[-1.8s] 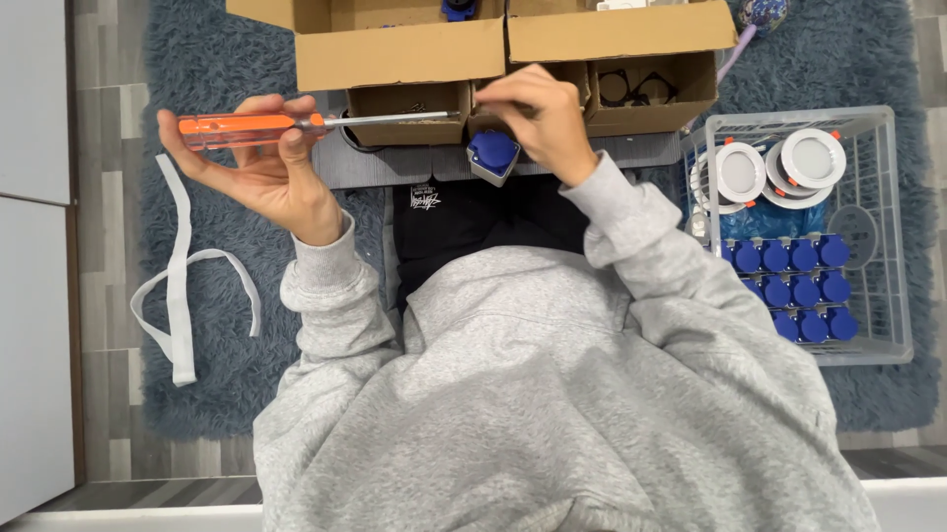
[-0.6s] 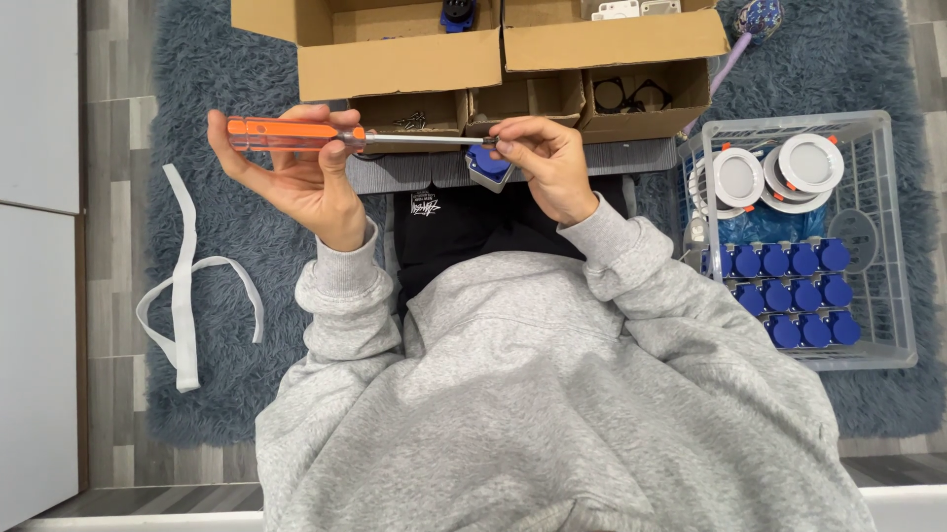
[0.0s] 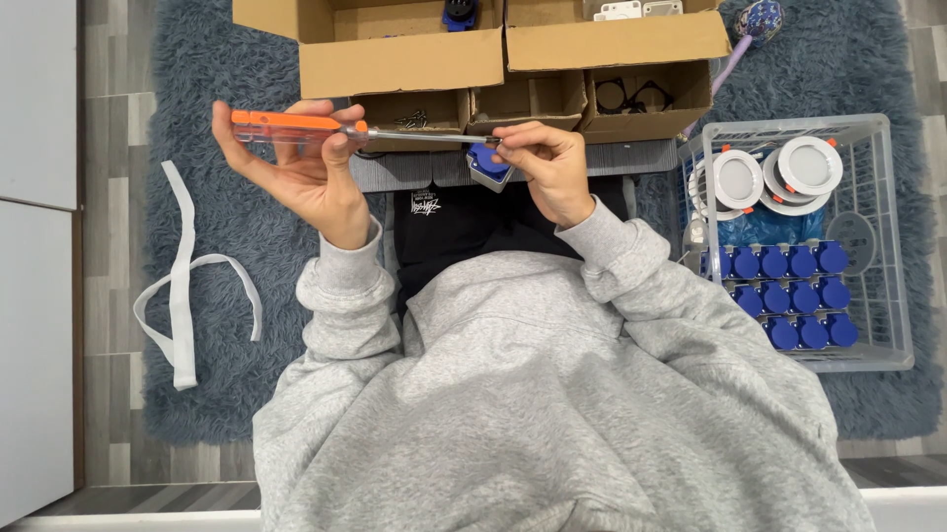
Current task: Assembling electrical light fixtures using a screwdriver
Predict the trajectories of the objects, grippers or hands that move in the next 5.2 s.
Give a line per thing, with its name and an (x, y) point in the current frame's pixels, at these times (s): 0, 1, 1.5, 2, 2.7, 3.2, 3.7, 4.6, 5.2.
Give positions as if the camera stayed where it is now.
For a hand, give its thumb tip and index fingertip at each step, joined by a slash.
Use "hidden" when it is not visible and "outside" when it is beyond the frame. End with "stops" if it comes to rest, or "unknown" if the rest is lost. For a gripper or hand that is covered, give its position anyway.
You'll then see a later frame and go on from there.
orange-handled screwdriver: (343, 132) (334, 132) (365, 126) (410, 122) (433, 111) stops
small metal screw: (494, 140) (469, 147) (461, 157) (471, 165) hidden hidden hidden hidden hidden
left hand: (339, 126)/(219, 115) (336, 125)/(211, 112) (382, 128)/(272, 86) (431, 122)/(364, 81) (452, 106)/(419, 55) (454, 115)/(423, 56) (454, 114)/(429, 57) (456, 112)/(429, 57) (462, 118)/(434, 62)
right hand: (504, 151)/(507, 140) (501, 191)/(478, 153) (479, 183)/(485, 139) stops

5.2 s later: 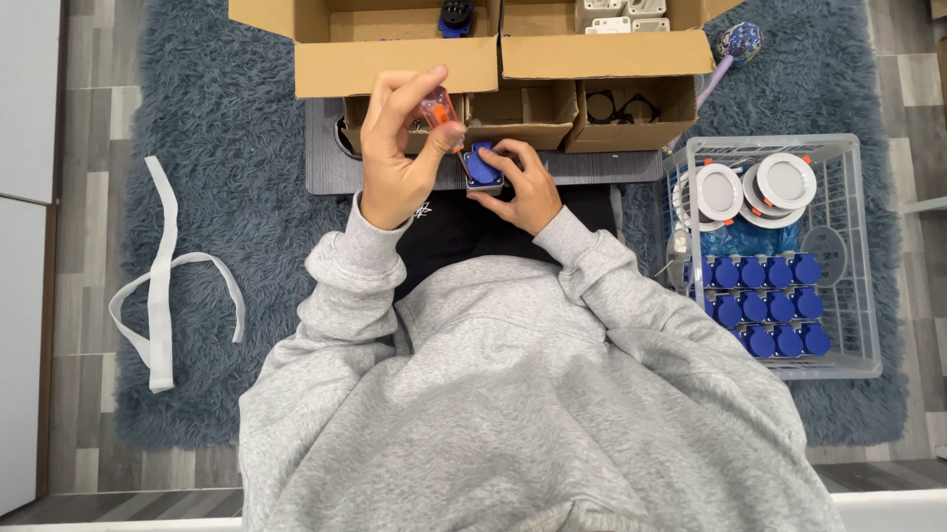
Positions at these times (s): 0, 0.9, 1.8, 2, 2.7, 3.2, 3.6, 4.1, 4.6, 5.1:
left hand: (468, 125)/(445, 70) (452, 118)/(445, 70) (472, 126)/(453, 74) (460, 117)/(449, 69) (449, 115)/(445, 68) (453, 117)/(445, 68) (472, 125)/(451, 76) (439, 118)/(440, 68) stops

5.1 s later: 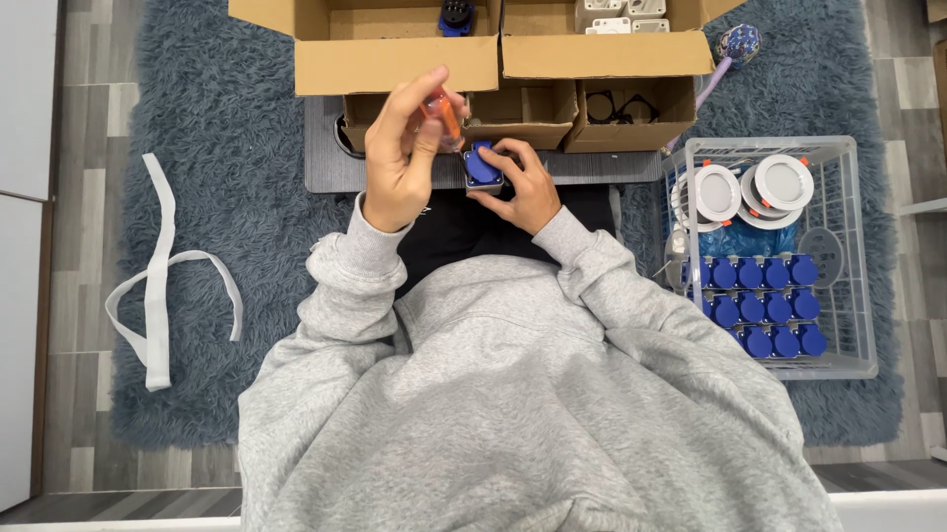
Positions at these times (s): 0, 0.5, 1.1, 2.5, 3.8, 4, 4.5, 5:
left hand: (443, 118)/(443, 74) (448, 118)/(445, 76) (446, 118)/(445, 73) (463, 127)/(455, 79) (463, 127)/(451, 83) (436, 116)/(449, 81) (461, 135)/(451, 80) (476, 144)/(444, 68)

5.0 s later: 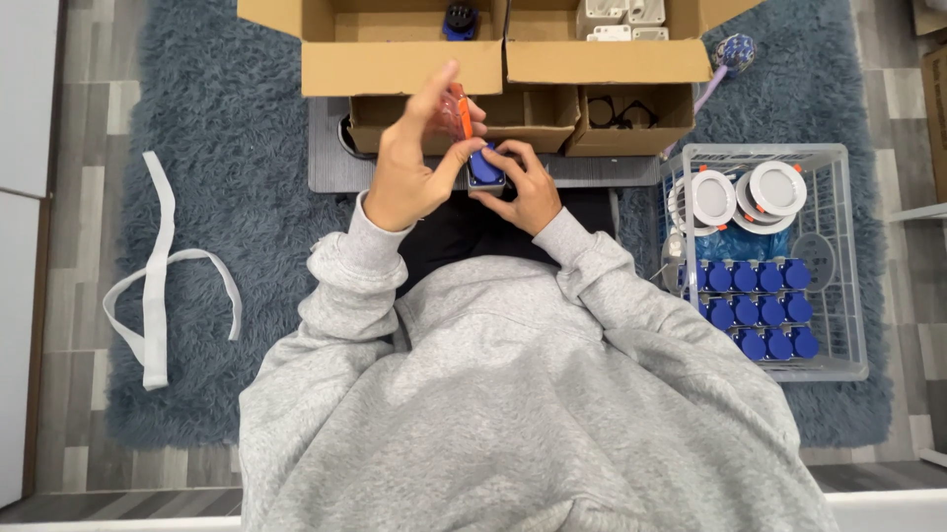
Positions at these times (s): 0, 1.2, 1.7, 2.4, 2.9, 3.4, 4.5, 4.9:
orange-handled screwdriver: (462, 117) (482, 253) hidden hidden hidden hidden hidden hidden
white socket with blue lid: (485, 168) (508, 177) (507, 220) (502, 223) (505, 215) stops
left hand: (480, 143)/(451, 66) (495, 276)/(500, 253) (483, 215)/(495, 196) (489, 221)/(500, 196) (510, 251)/(498, 185) (493, 213)/(499, 191) (504, 229)/(497, 185) (502, 231)/(500, 190)
right hand: (474, 191)/(485, 149) (491, 200)/(519, 139) (506, 249)/(517, 187) (507, 244)/(509, 197) (517, 229)/(517, 186) (511, 238)/(513, 185) stops

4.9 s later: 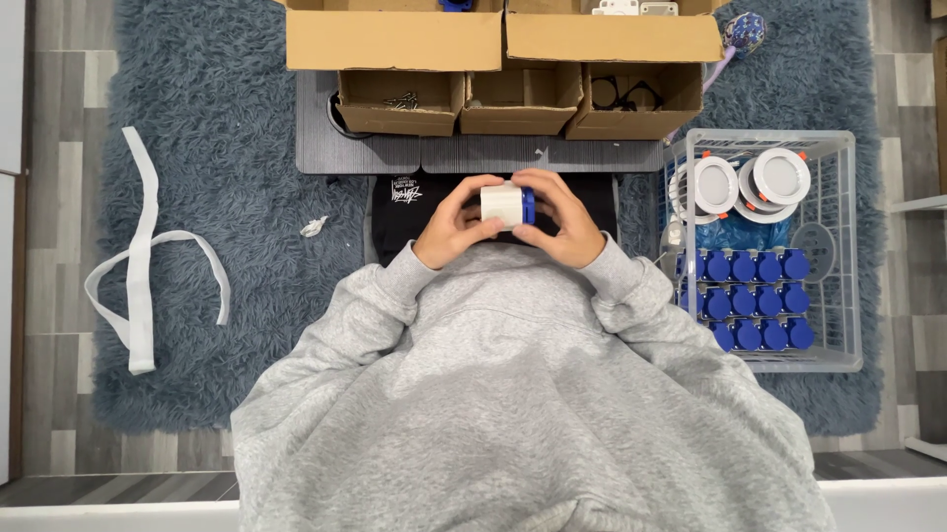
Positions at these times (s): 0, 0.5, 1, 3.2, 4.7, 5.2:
white socket with blue lid: (507, 207) (508, 211) (511, 205) (713, 315) hidden hidden
left hand: (503, 221)/(501, 178) (499, 221)/(495, 174) (500, 219)/(501, 177) (509, 245)/(519, 219) unknown
right hand: (513, 225)/(513, 180) (514, 226)/(513, 181) (511, 229)/(516, 179) (705, 328)/(719, 308) (608, 271)/(613, 246) (579, 223)/(578, 202)

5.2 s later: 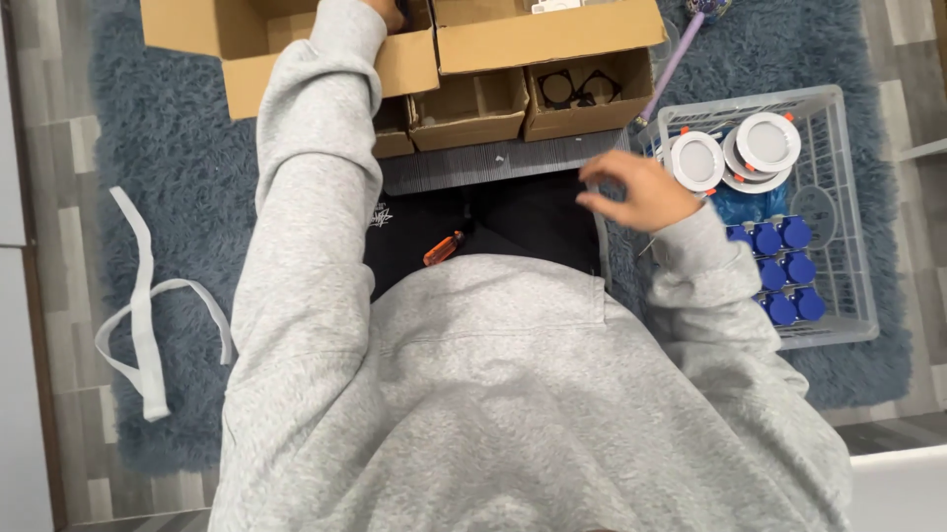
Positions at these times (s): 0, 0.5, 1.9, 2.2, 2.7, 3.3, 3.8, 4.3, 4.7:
right hand: (588, 200)/(586, 179) (611, 85)/(612, 86) (604, 85)/(602, 70) (603, 88)/(597, 76) (625, 67)/(628, 64) (560, 122)/(566, 108) (507, 146)/(506, 138) (509, 148)/(506, 141) (511, 151)/(510, 149)

